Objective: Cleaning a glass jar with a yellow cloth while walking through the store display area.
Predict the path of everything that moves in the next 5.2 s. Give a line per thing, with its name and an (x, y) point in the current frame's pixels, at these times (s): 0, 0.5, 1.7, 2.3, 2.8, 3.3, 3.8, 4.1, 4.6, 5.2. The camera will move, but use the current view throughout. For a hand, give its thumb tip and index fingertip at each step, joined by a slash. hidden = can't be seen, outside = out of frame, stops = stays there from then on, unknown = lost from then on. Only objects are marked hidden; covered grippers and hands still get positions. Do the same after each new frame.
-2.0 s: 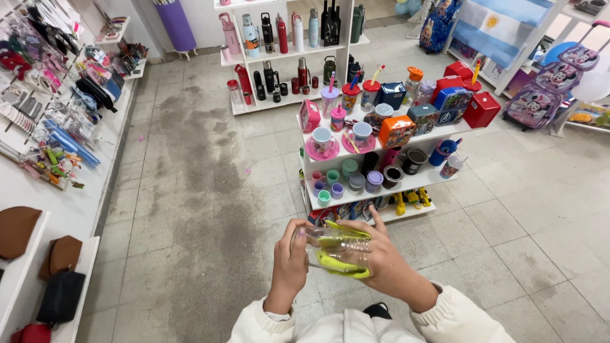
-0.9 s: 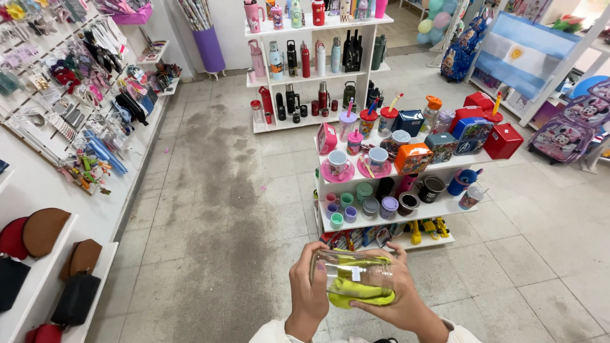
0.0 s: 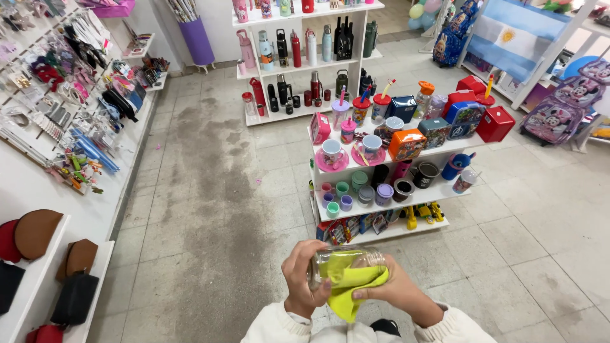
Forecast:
clear glass jar: (347, 269) (346, 265) (354, 267) (347, 266) (346, 264) (353, 268) (359, 269) (359, 264) (366, 268) (364, 268)
yellow cloth: (353, 286) (358, 272) (364, 274) (356, 268) (358, 280) (367, 289) (369, 288) (371, 284) (372, 287) (377, 283)
left hand: (326, 279)/(325, 247) (320, 258)/(326, 246) (329, 249)/(336, 249) (320, 249)/(330, 250) (324, 257)/(328, 245) (335, 276)/(332, 247) (342, 275)/(337, 249) (338, 256)/(342, 242) (351, 266)/(346, 246) (341, 254)/(349, 247)
right hand: (351, 298)/(349, 282) (352, 286)/(344, 276) (355, 282)/(347, 279) (356, 276)/(345, 274) (354, 286)/(345, 278) (357, 299)/(354, 288) (360, 300)/(360, 287) (361, 291)/(360, 277) (364, 299)/(365, 284) (365, 294)/(369, 279)

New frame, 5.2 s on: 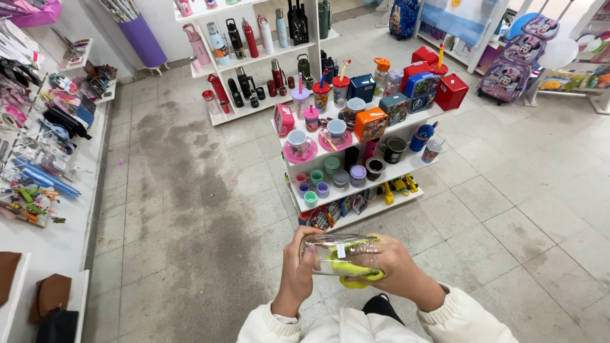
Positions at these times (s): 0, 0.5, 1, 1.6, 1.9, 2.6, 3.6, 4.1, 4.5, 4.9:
clear glass jar: (339, 254) (340, 251) (350, 262) (347, 258) (354, 260) (365, 256) (367, 260) (365, 251) (367, 255) (379, 254)
yellow cloth: (355, 267) (358, 273) (359, 277) (361, 269) (375, 279) (385, 280) (376, 269) (380, 282) (377, 271) (389, 271)
left hand: (315, 245)/(323, 236) (319, 253)/(322, 237) (336, 274)/(329, 245) (320, 248)/(330, 238) (331, 259)/(340, 242) (349, 265)/(349, 239) (337, 233)/(348, 240) (346, 245)/(348, 232) (344, 245)/(348, 238) (366, 270)/(363, 237)
right hand: (344, 279)/(346, 264) (348, 283)/(348, 269) (358, 292)/(356, 276) (350, 285)/(352, 272) (363, 283)/(360, 273) (370, 287)/(374, 273) (368, 277)/(360, 265) (372, 278)/(373, 273) (371, 284)/(370, 265) (397, 267)/(393, 261)

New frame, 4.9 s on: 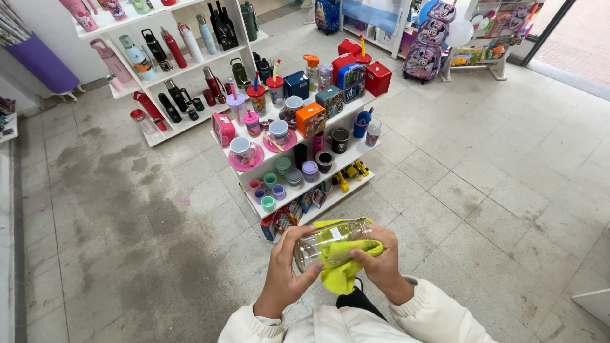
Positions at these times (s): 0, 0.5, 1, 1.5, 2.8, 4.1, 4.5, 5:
clear glass jar: (331, 243) (331, 264) (341, 248) (312, 207) (320, 223) (303, 235) (309, 238) (313, 231)
yellow cloth: (343, 257) (348, 273) (369, 230) (328, 229) (328, 210) (335, 240) (343, 247) (349, 247)
left hand: (321, 262)/(314, 230) (341, 298)/(336, 260) (354, 272)/(332, 224) (322, 231)/(306, 201) (321, 236)/(316, 208) (316, 259)/(264, 198) (322, 260)/(287, 221) (295, 237)/(292, 220)
right hand: (349, 251)/(347, 247) (363, 249)/(352, 258) (397, 201)/(374, 210) (329, 267)/(331, 246) (330, 239)/(330, 210) (334, 256)/(330, 247) (340, 235)/(351, 240) (336, 247)/(340, 238)

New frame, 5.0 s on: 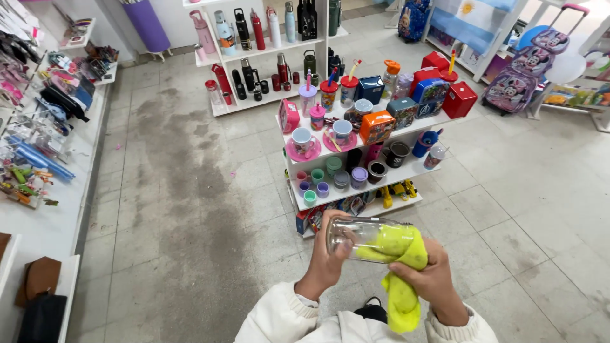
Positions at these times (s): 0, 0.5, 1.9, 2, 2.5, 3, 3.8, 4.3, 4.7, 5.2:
clear glass jar: (370, 240) (376, 217) outside outside outside outside outside outside outside outside
yellow cloth: (402, 267) (399, 239) outside outside outside outside outside outside outside outside
left hand: (353, 240)/(351, 222) (358, 205)/(359, 201) outside outside outside outside outside outside outside outside
right hand: (389, 263)/(395, 255) (395, 238)/(400, 240) outside outside outside outside outside outside outside outside

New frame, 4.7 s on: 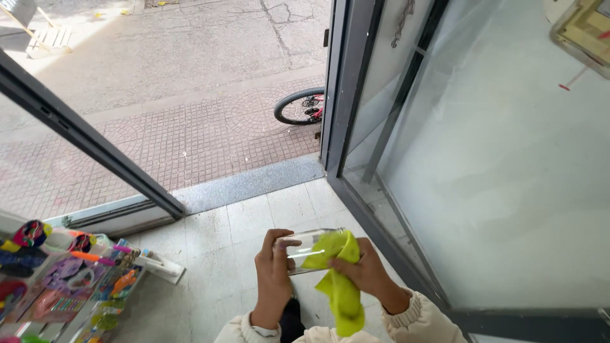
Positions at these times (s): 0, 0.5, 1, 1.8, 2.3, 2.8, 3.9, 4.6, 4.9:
clear glass jar: (312, 251) (304, 173) (296, 107) (362, 117) (345, 114) (338, 111) (325, 128) (332, 138) (333, 136)
yellow cloth: (339, 274) (334, 165) (303, 123) (380, 119) (355, 120) (339, 149) (324, 178) (329, 178) (331, 179)
left hand: (281, 241)/(293, 239) (293, 168)/(307, 179) (302, 110)/(296, 96) (359, 108)/(360, 90) (344, 111)/(350, 97) (342, 109)/(331, 83) (335, 131)/(319, 97) (340, 133)/(338, 110) (344, 134)/(336, 110)
right hand: (327, 262)/(332, 261) (329, 166)/(337, 162) (299, 133)/(307, 111) (387, 127)/(393, 112) (342, 121)/(376, 92) (338, 148)/(353, 134) (352, 135)/(336, 133) (349, 136)/(334, 137) (345, 135)/(330, 136)

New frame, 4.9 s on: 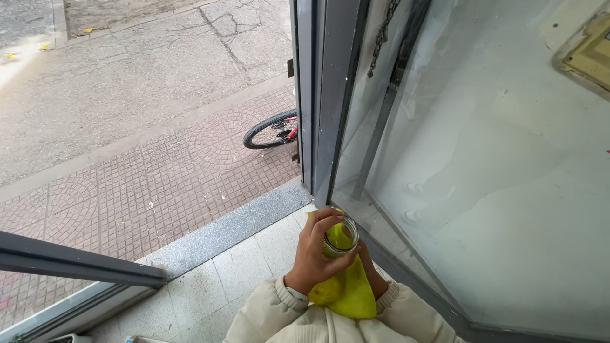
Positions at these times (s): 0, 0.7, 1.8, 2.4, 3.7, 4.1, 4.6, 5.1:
clear glass jar: (338, 238) (325, 224) (326, 235) (332, 229) outside outside outside outside
yellow cloth: (345, 286) (350, 263) (348, 270) (351, 255) outside outside outside outside
left hand: (357, 248)/(340, 218) (329, 211)/(324, 204) (325, 234)/(331, 200) (332, 232)/(337, 198) outside outside outside outside
right hand: (349, 224)/(330, 223) (342, 238)/(342, 209) (347, 214)/(333, 209) (364, 227)/(355, 224) outside outside outside unknown

